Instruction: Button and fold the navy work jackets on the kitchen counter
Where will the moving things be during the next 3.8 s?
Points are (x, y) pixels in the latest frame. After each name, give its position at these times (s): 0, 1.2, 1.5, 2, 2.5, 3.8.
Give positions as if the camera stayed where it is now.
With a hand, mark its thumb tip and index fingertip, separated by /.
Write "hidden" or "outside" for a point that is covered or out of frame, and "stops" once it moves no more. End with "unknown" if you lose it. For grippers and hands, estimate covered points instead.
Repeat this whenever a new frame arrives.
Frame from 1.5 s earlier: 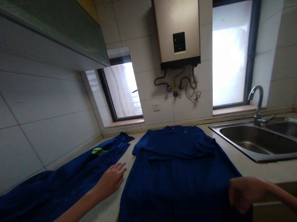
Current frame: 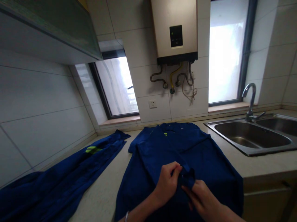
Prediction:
left hand: (181, 166)/(181, 177) (90, 140)/(85, 132) (141, 153)/(142, 148) (155, 149)/(156, 150) (191, 181)/(195, 189) (160, 161)/(160, 157)
right hand: (187, 190)/(183, 198) (213, 177)/(209, 182) (208, 184)/(206, 191) (202, 190)/(198, 198) (192, 189)/(194, 211) (231, 127)/(228, 123)

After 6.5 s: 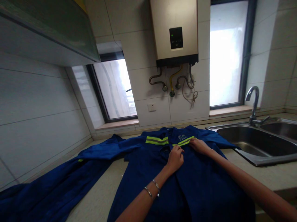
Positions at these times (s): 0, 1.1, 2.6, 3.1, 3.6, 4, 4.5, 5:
navy work jacket with yellow-striped chest pockets: (179, 170) (180, 174) (178, 174) (177, 178) (176, 184) (176, 185) (179, 194) (180, 190)
left hand: (181, 154)/(185, 153) (194, 153)/(193, 157) (153, 144)/(156, 143) (143, 138)/(145, 137) (166, 196)/(167, 200) (171, 209)/(178, 213) outside/(199, 218) outside
right hand: (191, 145)/(190, 146) (192, 138)/(193, 144) (158, 149)/(158, 151) (159, 145)/(159, 144) (177, 199)/(179, 200) outside (203, 220)/(188, 209) outside

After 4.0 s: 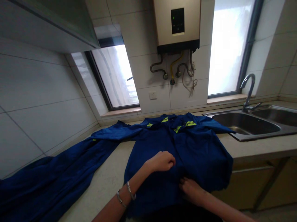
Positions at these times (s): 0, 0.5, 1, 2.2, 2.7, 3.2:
navy work jacket with yellow-striped chest pockets: (174, 154) (176, 152) (177, 151) (175, 149) (176, 150) (175, 147)
left hand: (170, 164)/(175, 167) (184, 177)/(189, 162) (175, 171)/(174, 174) (164, 151)/(168, 149) (166, 147)/(168, 148) (164, 148)/(167, 148)
right hand: (184, 195)/(180, 192) (191, 164)/(182, 159) (181, 176)/(186, 170) (177, 122)/(179, 122) (177, 110)/(179, 109) (172, 108)/(174, 108)

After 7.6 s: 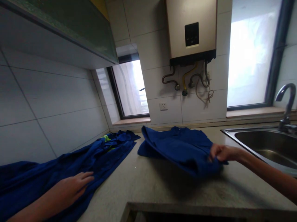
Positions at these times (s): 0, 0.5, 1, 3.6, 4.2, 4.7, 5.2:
navy work jacket with long yellow stripes and lower pockets: (182, 150) (185, 174) (185, 175) (184, 175) (185, 173) (183, 171) (182, 169)
right hand: (211, 157)/(212, 157) (226, 177)/(227, 180) (209, 144)/(206, 142) (186, 147)/(186, 148) (188, 147)/(186, 145) (185, 148)/(185, 149) (185, 146)/(185, 146)

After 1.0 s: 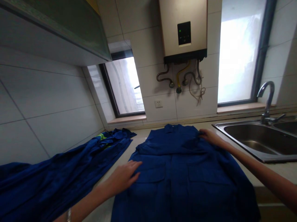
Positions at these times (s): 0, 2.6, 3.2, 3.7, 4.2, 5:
left hand: (139, 173)/(144, 163) (185, 162)/(186, 162) (177, 142)/(177, 141) stops
right hand: (200, 137)/(198, 136) (180, 141)/(180, 142) (182, 141)/(180, 140) (179, 142)/(179, 143) stops

